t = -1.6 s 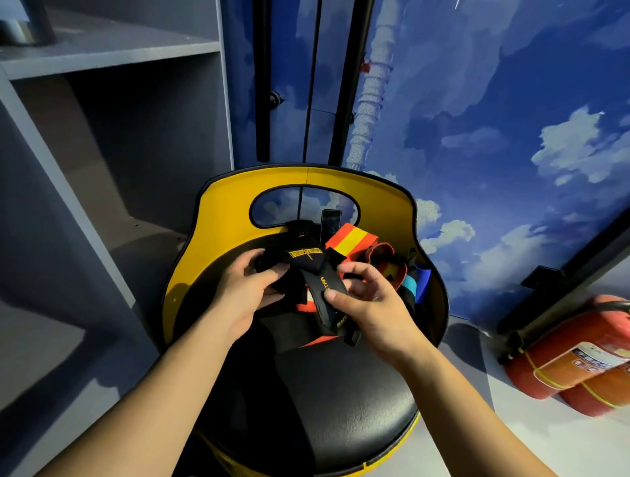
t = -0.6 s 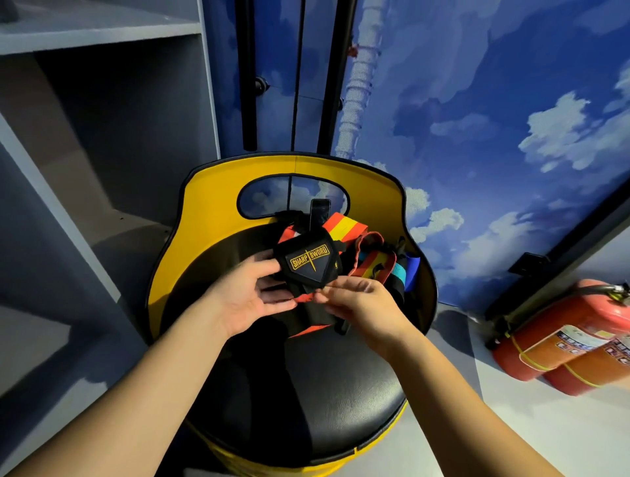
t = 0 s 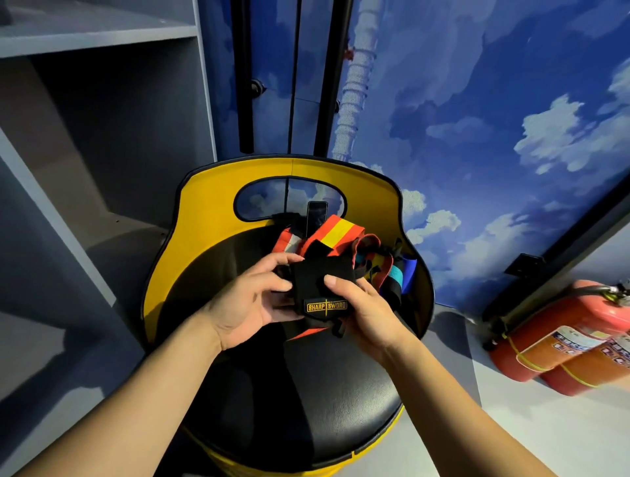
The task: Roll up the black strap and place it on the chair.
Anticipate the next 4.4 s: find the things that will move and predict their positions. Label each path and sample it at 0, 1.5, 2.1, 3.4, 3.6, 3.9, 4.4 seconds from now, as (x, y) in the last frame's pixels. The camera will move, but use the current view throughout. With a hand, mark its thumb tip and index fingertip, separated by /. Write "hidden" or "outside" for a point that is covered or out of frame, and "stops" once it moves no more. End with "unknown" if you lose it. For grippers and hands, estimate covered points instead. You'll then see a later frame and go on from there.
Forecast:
black strap with yellow lettering: (321, 288) (291, 281) (301, 271) (305, 323) (296, 348) (294, 361) (294, 356)
left hand: (299, 289)/(304, 266) (288, 275)/(273, 258) (280, 264)/(279, 254) (304, 355)/(298, 308) (295, 382)/(278, 336) (290, 389)/(274, 337) (289, 382)/(276, 337)
right hand: (323, 282)/(317, 277) (324, 267)/(317, 269) (306, 290)/(327, 268) (297, 351)/(315, 309) (291, 381)/(316, 327) (291, 397)/(311, 343) (292, 384)/(308, 337)

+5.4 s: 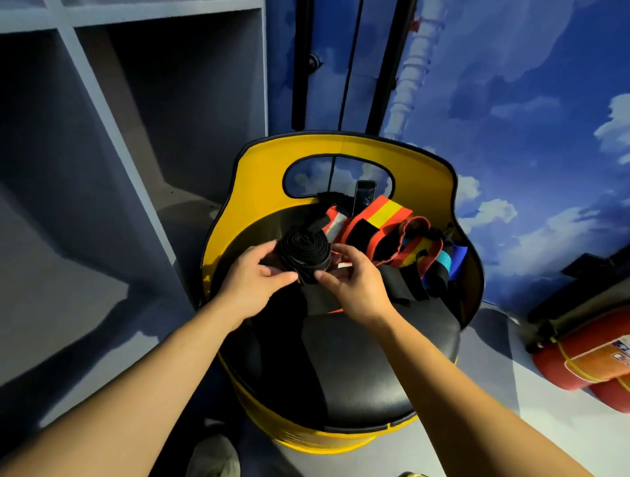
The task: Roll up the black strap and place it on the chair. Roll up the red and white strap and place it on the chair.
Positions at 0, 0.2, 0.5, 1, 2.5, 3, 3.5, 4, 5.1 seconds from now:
black strap with yellow lettering: (303, 252) (273, 237) (248, 250) (237, 247) stops
red and white strap: (335, 225) (335, 225) (335, 225) (335, 225) (340, 250) (333, 234) (370, 233) (354, 237) (359, 262)
left hand: (294, 276)/(277, 241) (264, 260)/(248, 233) (238, 275)/(223, 250) (238, 271)/(217, 246) (323, 277)/(326, 278) (323, 261)/(329, 265) (333, 208)/(343, 221) (352, 223)/(350, 231) (336, 224)/(344, 239)
right hand: (316, 275)/(326, 247) (284, 259)/(291, 234) (252, 271)/(264, 249) (250, 277)/(252, 253) (363, 281)/(360, 271) (344, 264)/(345, 264) (379, 217)/(372, 216) (356, 270)/(353, 270) (359, 232)/(354, 229)

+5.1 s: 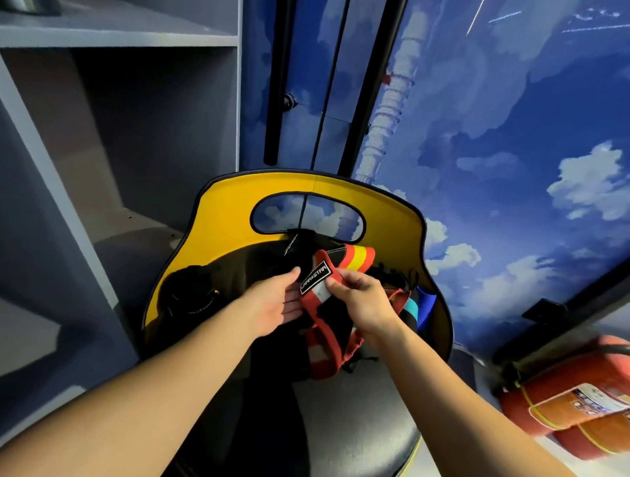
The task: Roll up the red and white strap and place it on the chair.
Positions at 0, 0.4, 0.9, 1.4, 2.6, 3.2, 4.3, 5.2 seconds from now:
red and white strap: (326, 315) (328, 327) (339, 330) (342, 344) (356, 316) (387, 305) outside (294, 436)
left hand: (304, 270)/(312, 286) (312, 287)/(310, 279) (308, 286)/(310, 282) (307, 261)/(306, 264) (341, 259)/(350, 271) (376, 176)/(378, 184) (319, 293)/(323, 297) (297, 334)/(298, 330)
right hand: (328, 281)/(322, 278) (348, 284)/(340, 281) (330, 265)/(334, 263) (337, 275)/(341, 275) (367, 232)/(368, 234) (445, 184)/(429, 190) (375, 317)/(376, 338) (377, 363)/(371, 366)

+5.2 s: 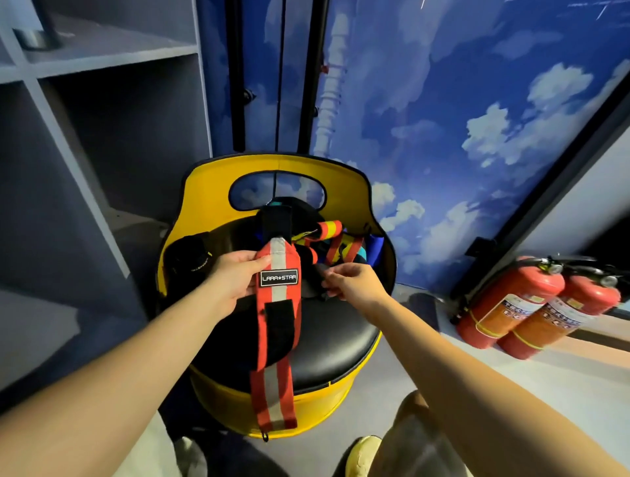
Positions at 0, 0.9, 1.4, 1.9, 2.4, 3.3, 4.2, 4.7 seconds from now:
red and white strap: (278, 325) (291, 315) (290, 315) (286, 312) (277, 296) (254, 306) (253, 298) (245, 289)
black and teal strap: (360, 255) (360, 256) (356, 252) (354, 234) (337, 188) (317, 250) (269, 226) (260, 218)
left hand: (272, 260)/(272, 257) (294, 252)/(293, 253) (293, 251)/(292, 254) (287, 250)/(286, 252) (270, 232)/(268, 234) (235, 240)/(230, 240) (236, 233)/(232, 235) (229, 229)/(225, 228)
right hand: (331, 274)/(327, 278) (363, 264)/(357, 254) (350, 256)/(360, 248) (347, 234)/(350, 234) (343, 177)/(343, 179) (324, 263)/(338, 267) (271, 223)/(278, 210) (251, 222)/(261, 213)

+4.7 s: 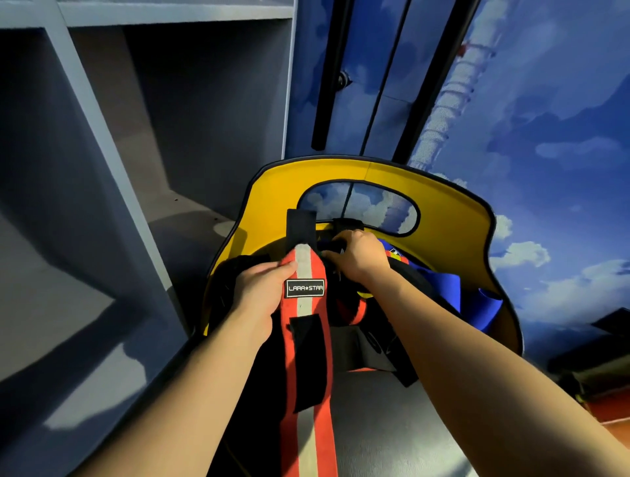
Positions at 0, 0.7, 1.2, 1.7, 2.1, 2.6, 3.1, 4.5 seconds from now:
red and white strap: (308, 354) (309, 359) (350, 413) outside hidden hidden hidden outside
black and teal strap: (337, 246) (414, 277) (478, 329) hidden hidden hidden hidden hidden
left hand: (297, 263)/(293, 261) (301, 255)/(295, 253) (359, 281)/(352, 272) outside unknown
right hand: (324, 250)/(337, 238) (400, 213)/(398, 205) (482, 254)/(496, 252) unknown

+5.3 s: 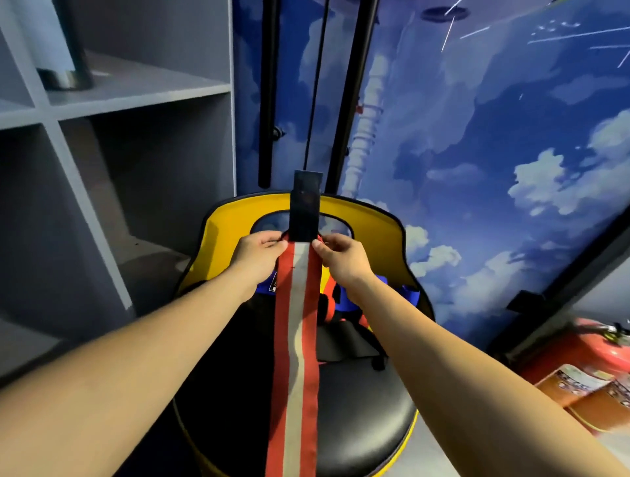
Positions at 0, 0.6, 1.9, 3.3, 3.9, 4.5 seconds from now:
red and white strap: (296, 339) (282, 313) (273, 370) (275, 362) (277, 352) (275, 350)
black and teal strap: (307, 180) (285, 184) outside (281, 464) (281, 449) (282, 449)
left hand: (285, 242)/(286, 235) (268, 226)/(266, 222) (239, 423)/(250, 405) (251, 462)/(256, 445) (269, 450)/(258, 448) (269, 451)/(255, 442)
right hand: (312, 241)/(317, 240) (293, 229)/(292, 229) (296, 423)/(293, 395) (293, 464)/(289, 454) (288, 438)/(301, 432) (299, 465)/(296, 435)

